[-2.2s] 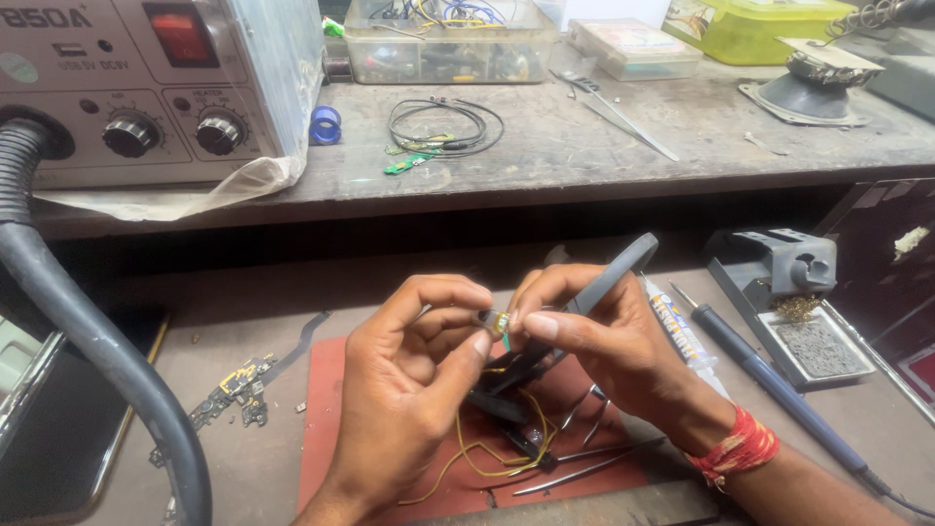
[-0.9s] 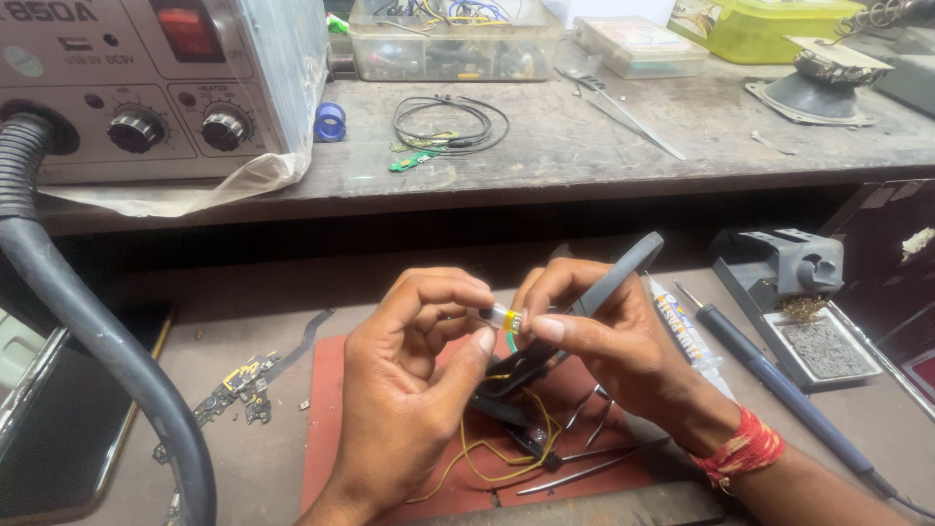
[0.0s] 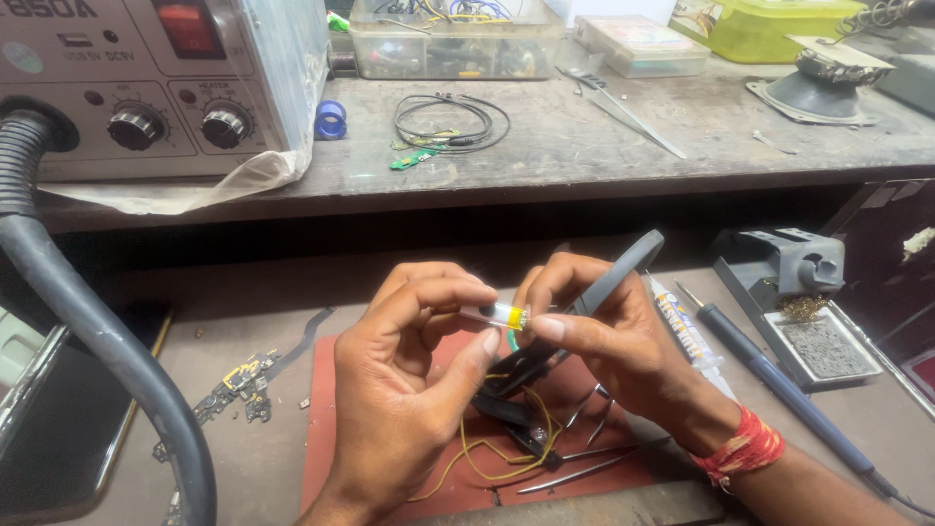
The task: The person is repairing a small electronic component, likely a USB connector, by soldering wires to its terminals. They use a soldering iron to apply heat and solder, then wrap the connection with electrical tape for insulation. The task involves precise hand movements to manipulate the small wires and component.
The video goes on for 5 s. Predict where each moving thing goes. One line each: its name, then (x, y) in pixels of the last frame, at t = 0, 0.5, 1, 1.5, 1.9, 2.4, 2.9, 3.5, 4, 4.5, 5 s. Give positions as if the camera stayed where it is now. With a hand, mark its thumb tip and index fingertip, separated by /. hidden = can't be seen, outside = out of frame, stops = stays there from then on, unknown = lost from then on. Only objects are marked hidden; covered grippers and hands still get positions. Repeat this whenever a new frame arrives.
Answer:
right hand: (544, 326)/(540, 321) (544, 324)/(540, 321) (541, 317)/(537, 317) (540, 313)/(533, 316) (536, 316)/(528, 319) (531, 323)/(524, 319) stops

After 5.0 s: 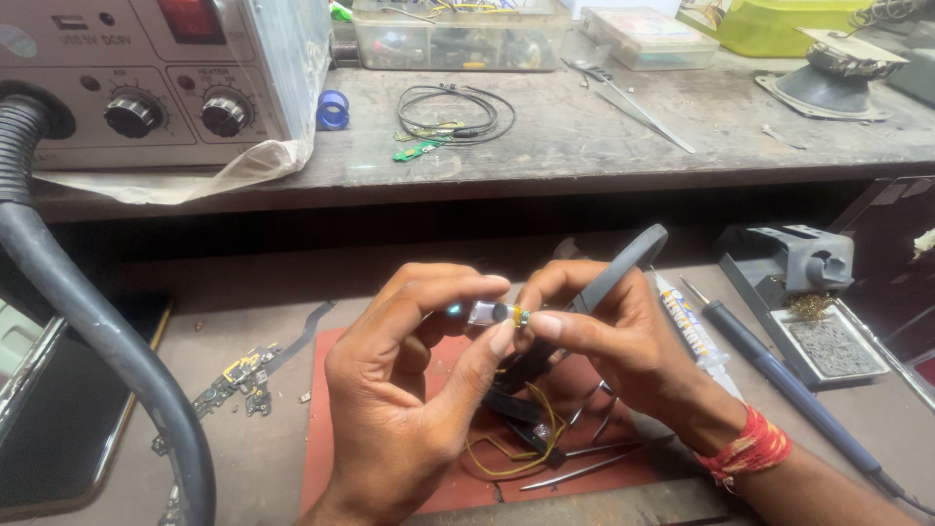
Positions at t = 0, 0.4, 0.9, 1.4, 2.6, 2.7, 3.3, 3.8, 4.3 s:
left hand: (512, 337)/(502, 288) (512, 339)/(503, 284) (509, 338)/(501, 284) (507, 339)/(495, 282) (489, 321)/(508, 294) (493, 323)/(509, 292) (499, 319)/(518, 301) (504, 320)/(518, 307) (501, 324)/(516, 311)

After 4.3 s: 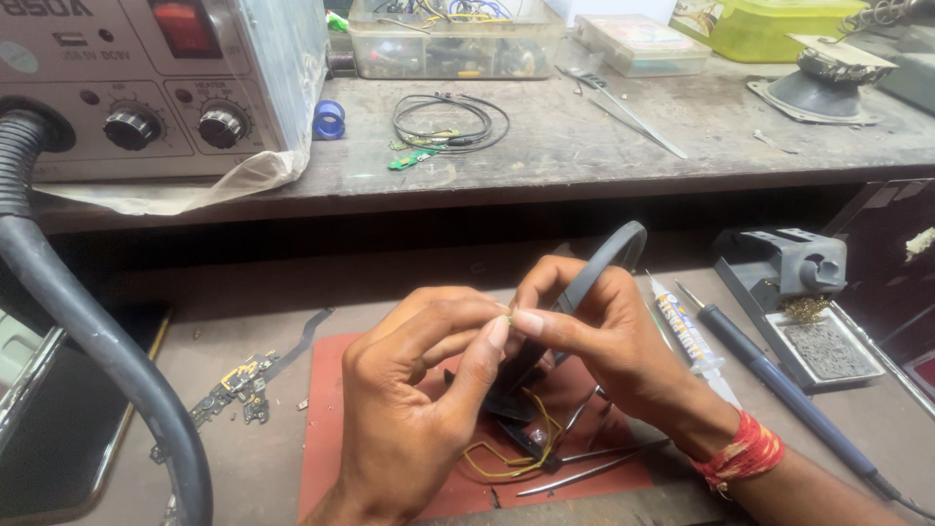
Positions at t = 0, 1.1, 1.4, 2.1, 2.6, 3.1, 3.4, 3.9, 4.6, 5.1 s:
gray-black neckband headset: (571, 297) (551, 310) (537, 315) (557, 329) (531, 364) (537, 391) (543, 396) (536, 409) (539, 402) (538, 394)
left hand: (496, 330)/(510, 317) (488, 325)/(497, 310) (492, 345)/(505, 326) (465, 389)/(469, 358) (460, 397)/(463, 374) (458, 406)/(468, 385) (458, 407)/(474, 384) (451, 394)/(467, 369) (453, 388)/(463, 357) (450, 385)/(460, 354)
right hand: (527, 318)/(526, 322) (564, 289)/(523, 308) (560, 282)/(518, 329) (569, 315)/(534, 322) (562, 351)/(516, 360) (592, 401)/(548, 388) (614, 409)/(559, 418) (646, 426)/(598, 491) outside/(455, 499) outside/(500, 510)

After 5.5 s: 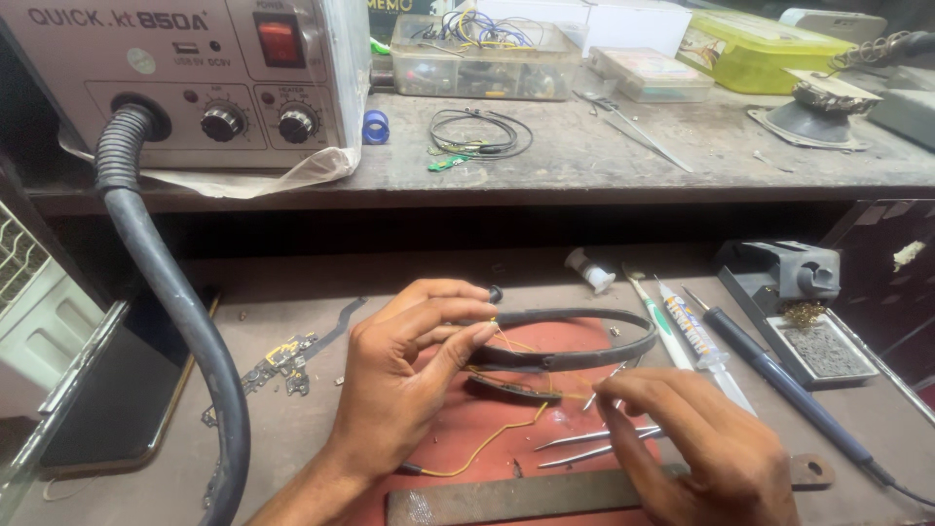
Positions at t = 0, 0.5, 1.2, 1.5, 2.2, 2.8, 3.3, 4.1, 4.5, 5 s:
gray-black neckband headset: (560, 345) (555, 342) (559, 340) (557, 341) (564, 359) (556, 366) (549, 367) (557, 363) (548, 362) (556, 361)
small silver battery with yellow tape: hidden (470, 319) (480, 320) (485, 318) (499, 341) (510, 360) (508, 353) (531, 338) (530, 357) (525, 361)
thin yellow earphone wire: (526, 418) (531, 407) (568, 404) (561, 389) (500, 470) stops
left hand: (486, 335)/(494, 311) (478, 332)/(487, 309) (479, 328)/(491, 305) (480, 331)/(491, 311) (497, 348)/(504, 326) (494, 357)/(519, 348) (480, 361)/(498, 334) (494, 381)/(503, 336) (468, 358)/(478, 344) (512, 416)/(524, 375)
right hand: (613, 411)/(613, 387) (607, 396)/(601, 375) (633, 383)/(634, 365) (631, 406)/(627, 398) (563, 444)/(575, 394) (540, 405)/(528, 334) (544, 409)/(527, 371) (572, 392)/(546, 334) (560, 399)/(551, 349) (557, 401)/(543, 357)

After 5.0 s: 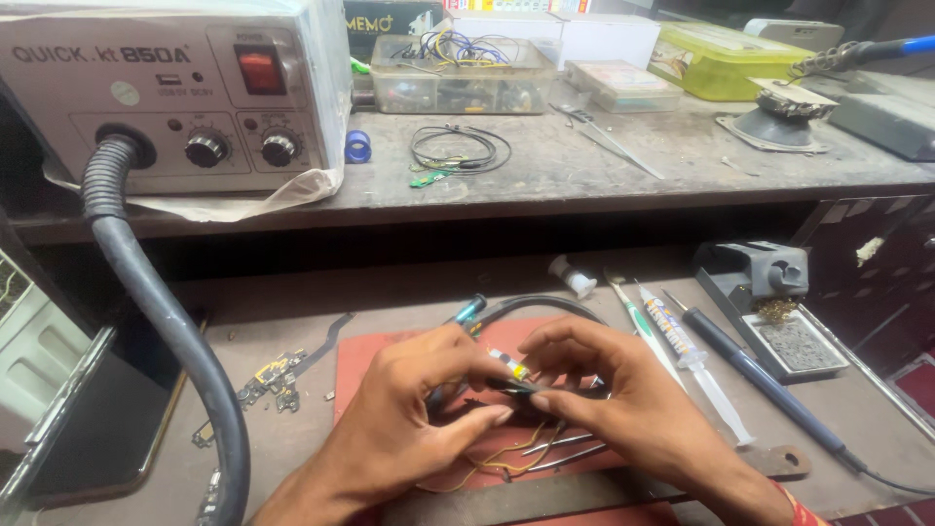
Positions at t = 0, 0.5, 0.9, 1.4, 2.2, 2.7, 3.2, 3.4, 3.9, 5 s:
gray-black neckband headset: (538, 362) (545, 363) (551, 360) (555, 355) (557, 355) (560, 352) (558, 351) (558, 350) (553, 354) (550, 357)
blue-gray soldering iron: (755, 377) (755, 377) (755, 377) (765, 367) (776, 344) (849, 282) (750, 299) (734, 289) (718, 291) (682, 303)
left hand: (496, 417)/(506, 377) (500, 410)/(499, 394) (504, 424)/(500, 414) (506, 415)/(499, 405) (500, 421)/(511, 400) (502, 414)/(512, 393) (503, 414)/(513, 394) (505, 411)/(512, 394) (501, 399)/(508, 392) (490, 371)/(494, 339)
right hand: (541, 401)/(526, 359) (539, 405)/(530, 358) (630, 354)/(634, 317) (713, 337)/(729, 309) (719, 332)/(697, 319) (808, 291)/(797, 280) (687, 324)/(684, 283) (687, 312)/(686, 265) (697, 306)/(668, 288) (652, 320)/(644, 311)

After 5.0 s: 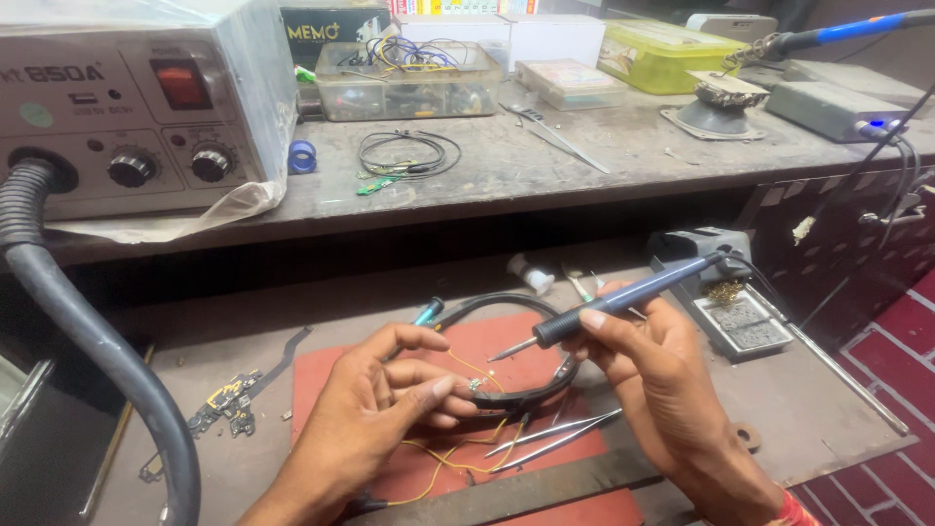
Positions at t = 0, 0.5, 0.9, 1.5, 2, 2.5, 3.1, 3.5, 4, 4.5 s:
gray-black neckband headset: (504, 361) (503, 361) (503, 360) (506, 355) (493, 353) (486, 346) (485, 348) (489, 347) (484, 350) (477, 350)
blue-gray soldering iron: (621, 300) (587, 265) (584, 277) (573, 271) (570, 275) (565, 280) (558, 280) (569, 274) (571, 278) (562, 285)
left hand: (445, 381)/(449, 348) (436, 371)/(430, 350) (433, 369)/(428, 351) (430, 364)/(437, 349) (416, 348)/(424, 355) (410, 342)/(418, 351) (407, 343)/(413, 347) stops
right hand: (598, 317)/(593, 308) (565, 293)/(566, 267) (566, 312)/(567, 276) (550, 286)/(550, 267) (550, 287)/(547, 273) (544, 293)/(541, 279) (545, 281)/(531, 284) (565, 272)/(550, 280) (557, 286)/(546, 286) (545, 297)/(537, 293)

